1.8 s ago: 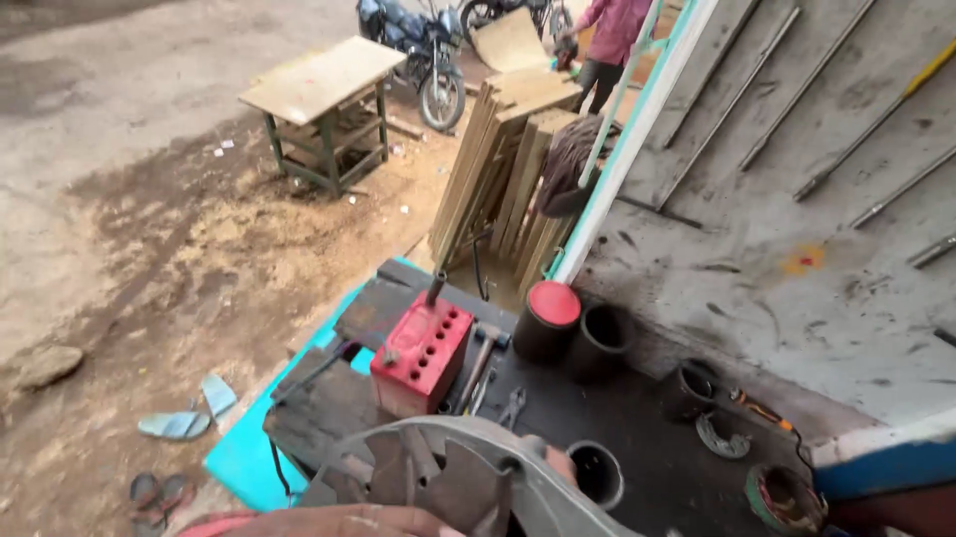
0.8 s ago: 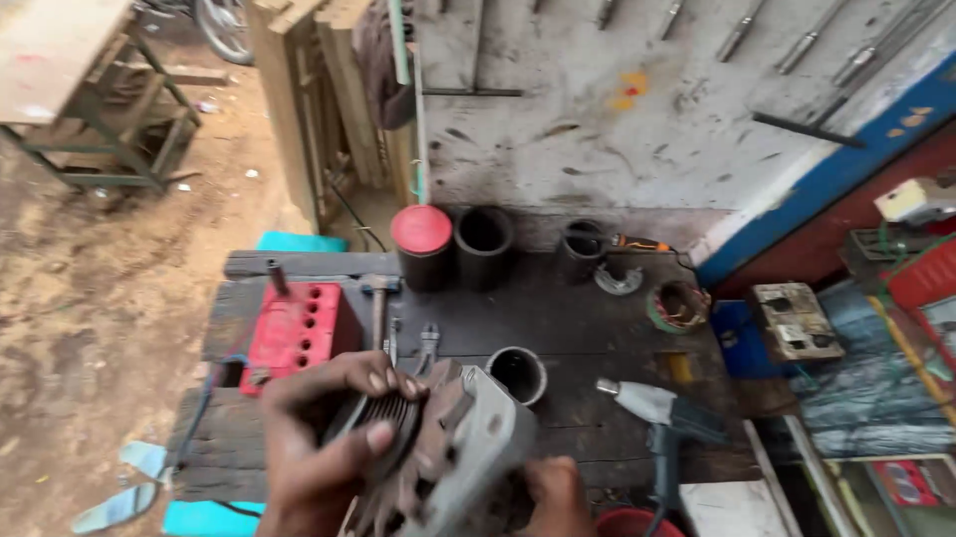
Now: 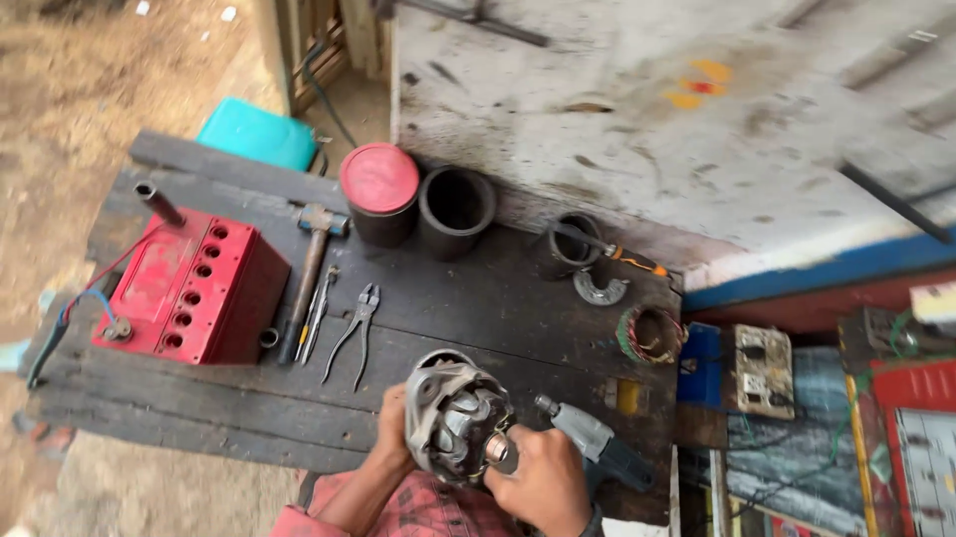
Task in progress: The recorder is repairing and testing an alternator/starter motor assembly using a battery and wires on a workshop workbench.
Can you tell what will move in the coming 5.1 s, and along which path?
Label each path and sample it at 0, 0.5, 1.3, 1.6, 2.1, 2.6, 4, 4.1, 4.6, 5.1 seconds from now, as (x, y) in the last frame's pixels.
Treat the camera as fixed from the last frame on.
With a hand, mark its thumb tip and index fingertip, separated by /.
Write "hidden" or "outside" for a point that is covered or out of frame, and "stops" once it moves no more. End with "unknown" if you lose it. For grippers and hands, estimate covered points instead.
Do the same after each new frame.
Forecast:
alternator housing with rotor: (456, 419) (438, 394) (445, 388) (445, 388) (445, 388) (451, 370) (469, 370) (469, 370) (469, 370) (479, 378)
small piece of sandpaper: hidden hidden (339, 410) (321, 436) (366, 499) outside outside (218, 536) (215, 523) outside
left hand: (427, 385)/(444, 374) (398, 380)/(411, 352) (352, 409)/(338, 388) (338, 432)/(333, 414) (359, 519)/(368, 498) outside outside outside outside/(218, 529) outside
right hand: (492, 462)/(511, 455) (472, 417)/(489, 412) (601, 447)/(568, 381) (506, 461)/(492, 394) (362, 502)/(376, 474) (447, 360)/(466, 365) (484, 456)/(413, 414) (443, 458)/(360, 420) (403, 461)/(415, 453) (472, 384)/(484, 374)

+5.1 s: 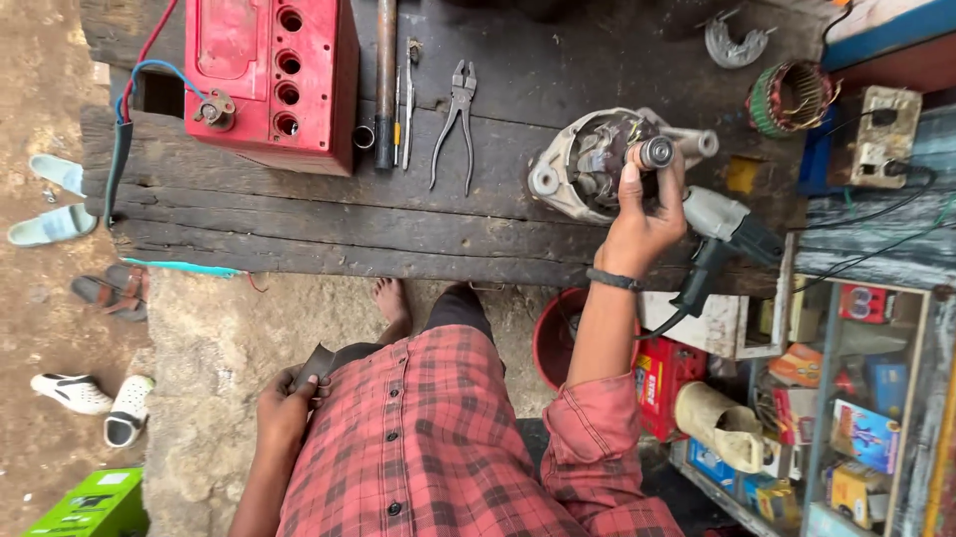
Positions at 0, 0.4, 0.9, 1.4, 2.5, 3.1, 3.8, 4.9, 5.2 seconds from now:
small piece of sandpaper: (315, 365) (313, 348) (309, 339) (311, 338) (387, 246) (410, 201) stops
left hand: (313, 377)/(316, 368) (312, 360)/(312, 349) (309, 354)/(312, 342) (313, 351)/(314, 340) (389, 265)/(384, 246) (482, 352)/(472, 306) (464, 309)/(458, 264) (516, 358)/(482, 288) (486, 380)/(480, 336)
right hand: (625, 162)/(641, 148) (629, 168)/(655, 144) (630, 163)/(666, 138) (626, 166)/(666, 140) (531, 321)/(499, 329) (457, 318)/(496, 270) (421, 371)/(472, 280) (440, 379)/(542, 307) (487, 377)/(548, 319)

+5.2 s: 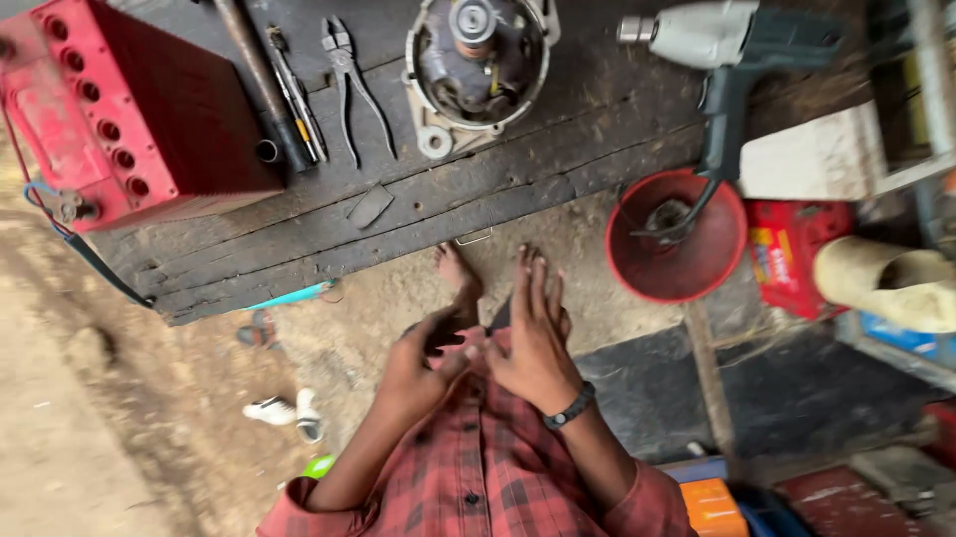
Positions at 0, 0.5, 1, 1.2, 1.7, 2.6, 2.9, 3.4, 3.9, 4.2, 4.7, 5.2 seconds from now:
alternator housing with rotor: (478, 60) (478, 60) (513, 18) (486, 10) (473, 79) (473, 79) (473, 79) (473, 79) (473, 79) (473, 79) (468, 103) (467, 99)
small piece of sandpaper: (370, 206) (370, 206) (370, 206) (370, 206) (370, 206) (370, 206) (365, 230) (428, 196) (479, 183) (493, 214) (495, 247) (493, 247)
left hand: (475, 355)/(461, 311) (481, 9)/outside outside outside (432, 19)/(419, 1) (369, 246)/(332, 230) (368, 240)/(337, 226) (417, 201)/(416, 181) (458, 175)/(447, 156) (455, 125)/(406, 70) (470, 136)/(416, 53) (472, 137)/(423, 50)
right hand: (484, 349)/(527, 267) (522, 357)/(534, 303) (564, 320)/(573, 286) (566, 315)/(571, 286) (578, 303)/(591, 267) (524, 271)/(536, 228) (481, 263)/(490, 220) (443, 199)/(444, 148) (501, 152)/(509, 136) (491, 204)/(505, 199) (489, 244)/(499, 236) (484, 241)/(501, 235)

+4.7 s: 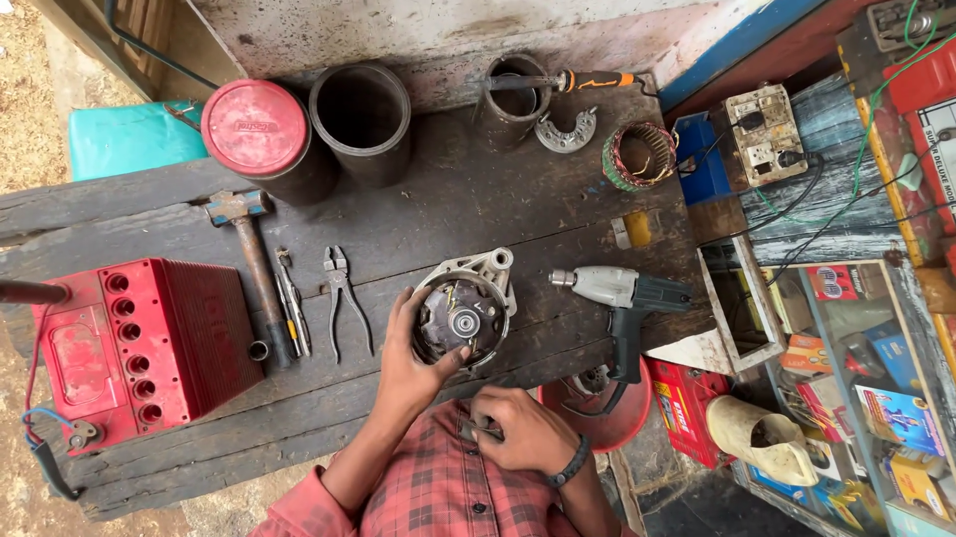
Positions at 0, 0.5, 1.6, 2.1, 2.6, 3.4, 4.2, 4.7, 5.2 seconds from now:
small piece of sandpaper: (478, 430) (476, 429) (472, 432) (475, 354) (465, 351) (480, 345) stops
left hand: (465, 351)/(425, 288) (466, 352)/(430, 285) (461, 349)/(432, 286) (461, 370)/(450, 344) (450, 337)/(440, 333) (448, 354)/(408, 282) (461, 367)/(439, 263) stops
right hand: (476, 435)/(484, 427) (472, 431)/(485, 424) (479, 435)/(492, 427) (493, 345)/(497, 339) (465, 345)/(496, 310) (456, 313)/(480, 277) (445, 333)/(460, 279) (465, 320)/(481, 280) (454, 328)/(478, 296)

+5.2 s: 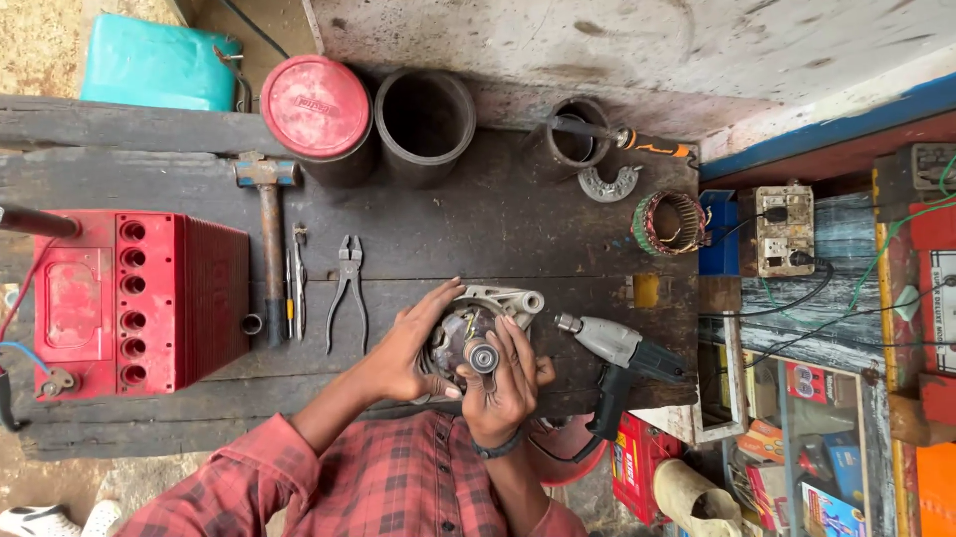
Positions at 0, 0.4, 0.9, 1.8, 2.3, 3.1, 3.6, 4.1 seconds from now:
small piece of sandpaper: (481, 376) (481, 373) (496, 374) (521, 445) (530, 456) (428, 413) (419, 386) (419, 386)
grey-green battery cable with coloured wires: (6, 403) (6, 403) (6, 403) (6, 403) (6, 403) (6, 403) (6, 403) (28, 408)
left hand: (456, 402)/(457, 290) (458, 403)/(458, 289) (458, 404)/(448, 295) (476, 366)/(481, 339) (459, 372)/(458, 363) (302, 402)/(302, 394) (262, 394)/(260, 387) (68, 423)/(9, 423)
right hand: (461, 362)/(491, 334) (443, 354)/(480, 310) (489, 376)/(490, 372) (506, 427)/(511, 419) (516, 448)/(521, 438) (415, 424)/(426, 386) (420, 400)/(434, 398) (441, 452)/(451, 436)

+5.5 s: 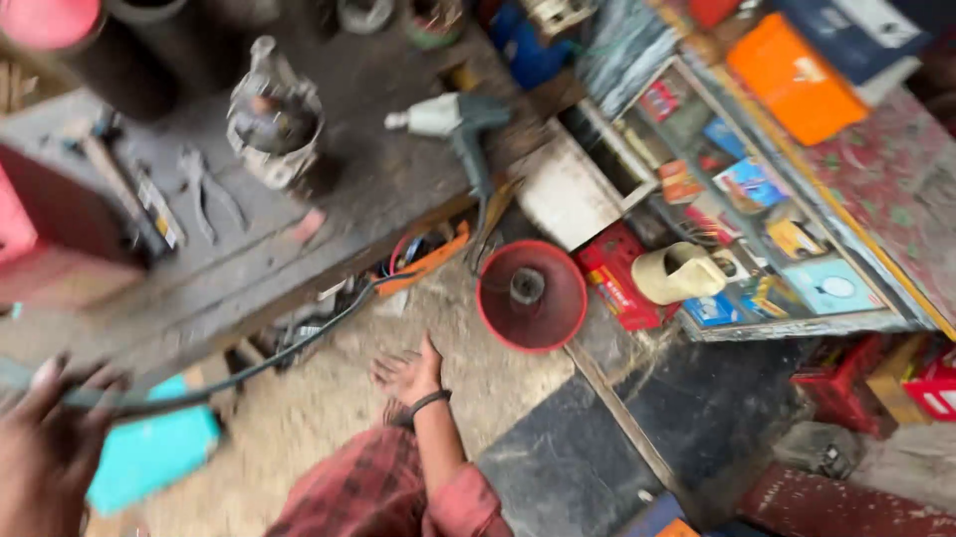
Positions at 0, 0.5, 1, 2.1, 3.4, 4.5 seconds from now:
grey-green battery cable with coloured wires: (209, 389) (122, 510) (166, 357) (135, 347) (189, 217) (172, 214)
left hand: (63, 390)/(56, 370) (26, 455)/(39, 429) (271, 408)/(259, 407) (342, 236)/(339, 217) (236, 174)/(239, 180) (257, 172)/(240, 155)
right hand: (422, 344)/(392, 356) (301, 340)/(305, 352) (345, 430)/(354, 449) (403, 278)/(398, 286) (368, 208)/(364, 186) (346, 132)/(339, 129)

